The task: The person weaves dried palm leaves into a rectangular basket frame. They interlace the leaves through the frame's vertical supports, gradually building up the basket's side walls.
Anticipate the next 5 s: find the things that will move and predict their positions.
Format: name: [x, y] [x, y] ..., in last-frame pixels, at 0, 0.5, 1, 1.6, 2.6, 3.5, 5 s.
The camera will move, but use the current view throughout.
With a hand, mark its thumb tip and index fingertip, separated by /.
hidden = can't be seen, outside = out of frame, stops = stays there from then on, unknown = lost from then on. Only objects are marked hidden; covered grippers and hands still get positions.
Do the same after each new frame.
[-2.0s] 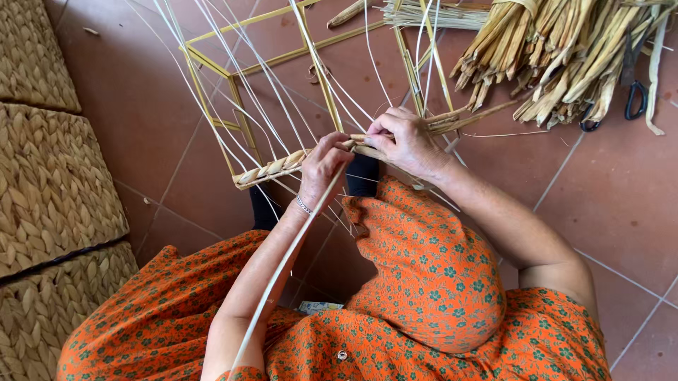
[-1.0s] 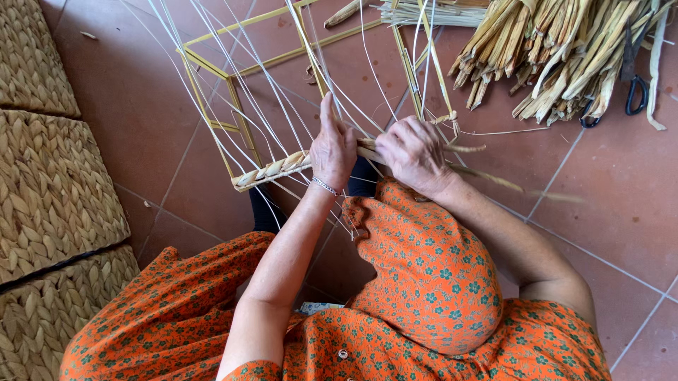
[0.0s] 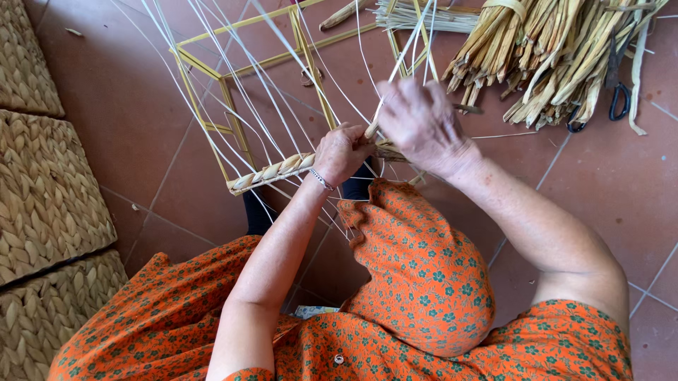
bunch of dried weaving leaves: [387, 143] [401, 140] [389, 148] [391, 139] [418, 127] [414, 146] [410, 139]
left hand: [372, 148]/[364, 143] [371, 131]/[364, 117] [364, 130]/[356, 128] [366, 128]/[335, 81] [371, 142]/[385, 127] [393, 167]/[395, 156] [377, 143]/[389, 120]
right hand: [388, 116]/[392, 113] [410, 130]/[414, 125] [389, 142]/[403, 145] [406, 145]/[400, 137] [397, 128]/[397, 120] [418, 139]/[421, 130] [429, 133]/[435, 132]

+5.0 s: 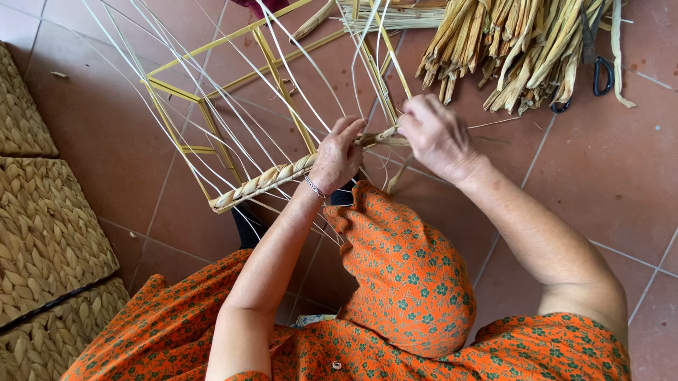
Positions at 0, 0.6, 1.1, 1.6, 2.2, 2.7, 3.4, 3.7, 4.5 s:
yellow rectangular basket frame with white spokes: [280, 95] [285, 95] [278, 93] [282, 93] [287, 93] [282, 90] [295, 85] [299, 82] [286, 89]
bunch of dried weaving leaves: [387, 138] [404, 142] [393, 143] [396, 154] [399, 153] [398, 151] [428, 161] [422, 152] [408, 157]
single long dried leaf: hidden hidden hidden hidden hidden hidden [546, 105] [490, 83] [444, 120]
left hand: [356, 145]/[365, 120] [380, 125]/[374, 117] [367, 119]/[358, 122] [358, 114]/[360, 121] [368, 133]/[364, 131] [361, 137]/[363, 132] [443, 130]/[443, 121] [408, 134]/[411, 122] [369, 143]/[364, 140]
right hand: [404, 129]/[409, 127] [400, 125]/[410, 120] [394, 127]/[417, 124] [409, 142]/[412, 143] [499, 79]/[492, 67] [464, 82]/[467, 85] [607, 90]/[582, 90] [566, 96]/[628, 73] [392, 131]/[403, 129]

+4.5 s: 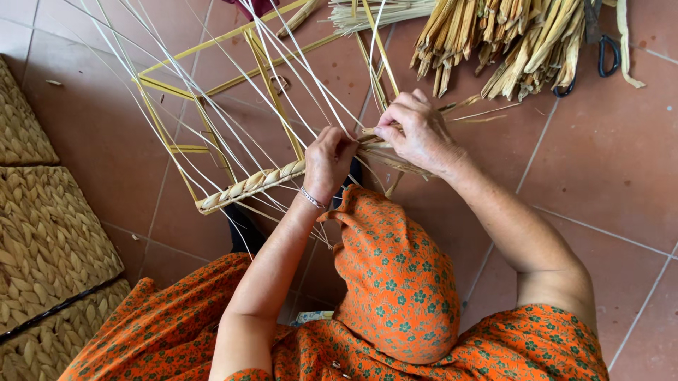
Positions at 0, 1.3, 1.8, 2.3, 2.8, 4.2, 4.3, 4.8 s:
bunch of dried weaving leaves: [394, 156] [383, 153] [393, 143] [399, 156] [414, 158] [403, 152] [398, 151] [390, 142]
single long dried leaf: [429, 116] [439, 137] [443, 133] [468, 87] [427, 156] hidden hidden hidden
left hand: [355, 143]/[349, 140] [352, 133]/[343, 90] [363, 130]/[367, 120] [370, 145]/[376, 133] [399, 153]/[377, 138] [372, 135]/[367, 131] [363, 123]/[361, 113] [340, 96]/[340, 100]
right hand: [376, 130]/[387, 128] [382, 178]/[391, 142] [400, 156]/[401, 150] [402, 121]/[400, 121] [398, 125]/[401, 126] [394, 129]/[413, 127] [399, 134]/[414, 134] [405, 141]/[412, 133]

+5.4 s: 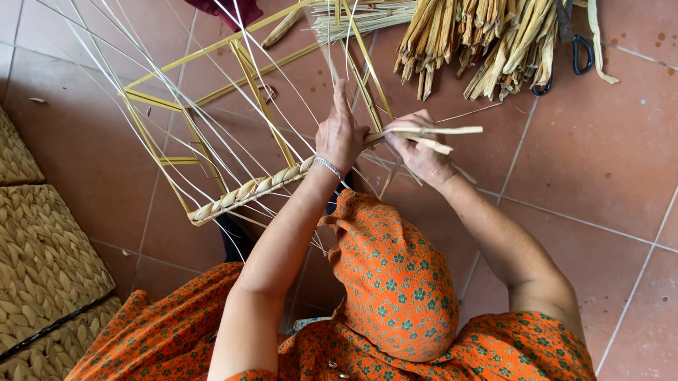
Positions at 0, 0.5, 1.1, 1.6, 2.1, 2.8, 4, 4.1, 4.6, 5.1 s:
bunch of dried weaving leaves: [403, 138] [401, 120] [388, 140] [404, 145] [404, 134] [399, 136] [412, 133] [415, 135] [424, 145] [421, 139]
left hand: [363, 130]/[337, 90] [375, 133]/[373, 129] [379, 132]/[379, 125] [384, 138]/[376, 133] [386, 126]/[365, 106] [391, 132]/[387, 132] [400, 117]/[388, 121] [400, 120]/[390, 125] [409, 131]/[394, 117] [407, 130]/[409, 125]
right hand: [385, 135]/[388, 131] [390, 146]/[382, 112] [388, 132]/[388, 128] [393, 128]/[409, 128] [400, 155]/[418, 134] [414, 112]/[407, 110] [432, 110]/[423, 113] [438, 116]/[429, 119] [433, 140]/[430, 137] [461, 88]/[464, 95]

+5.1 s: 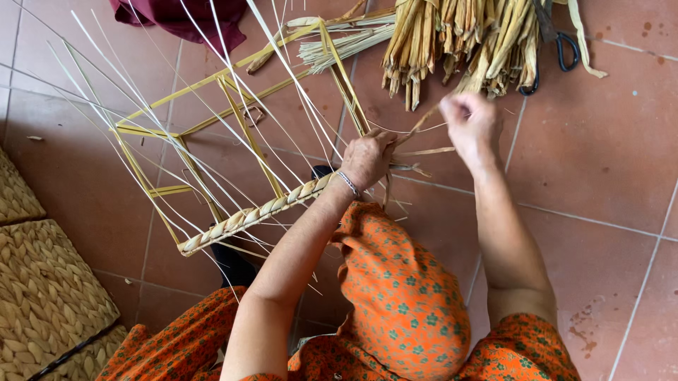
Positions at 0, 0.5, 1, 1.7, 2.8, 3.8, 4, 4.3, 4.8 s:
yellow rectangular basket frame with white spokes: [244, 133] [235, 140] [229, 139] [234, 140] [233, 145] [251, 159] stops
bundle of thin white sticks: [352, 42] [352, 42] [352, 42] [366, 31] outside [587, 167] [595, 164] [583, 157] [600, 158]
bunch of dried weaving leaves: [408, 151] [404, 158] [404, 154] [389, 161] [388, 150] [402, 161] stops
single thin white stick: hidden hidden hidden hidden hidden hidden hidden [491, 118] [455, 120]
left hand: [393, 144]/[395, 138] [383, 165]/[388, 145] [379, 166]/[383, 141] [374, 163]/[378, 142] [369, 152]/[373, 141] [404, 129]/[407, 125] [381, 97]/[384, 89] [369, 83]/[383, 59] [287, 57]/[312, 56]
right hand: [443, 98]/[447, 105] [375, 91]/[367, 68] [406, 63]/[404, 61] [367, 56]/[352, 37] outside outside outside outside outside

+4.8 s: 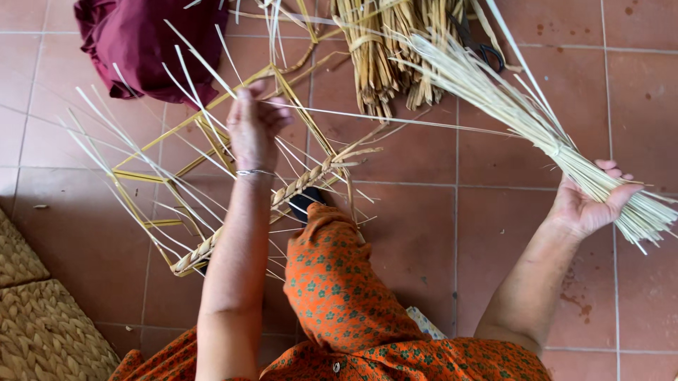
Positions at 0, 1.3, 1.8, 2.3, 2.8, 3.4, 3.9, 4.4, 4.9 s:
yellow rectangular basket frame with white spokes: [222, 164] [215, 157] [217, 151] stops
bundle of thin white sticks: [546, 138] [528, 167] stops
bunch of dried weaving leaves: [355, 153] [358, 147] [355, 146] [354, 137] [352, 149] [357, 149] [355, 142] [349, 132] [358, 134]
single thin white stick: [392, 120] [415, 177] [426, 189] [348, 146] hidden hidden hidden hidden hidden
left hand: [239, 89]/[262, 86] [330, 168]/[350, 147] [343, 162]/[338, 152] [336, 156]/[337, 141] [332, 138]/[330, 142] [338, 145]/[337, 143] [330, 158]/[326, 157] [331, 161]/[328, 155] [332, 149]/[330, 143]
right hand: [644, 183]/[630, 178] [415, 166]/[414, 163] [423, 153]/[423, 146] [364, 171]/[362, 165] [341, 167]/[340, 160] [338, 168]/[339, 162] [344, 154]/[344, 153] [342, 145]/[342, 144] [348, 161]/[348, 149]

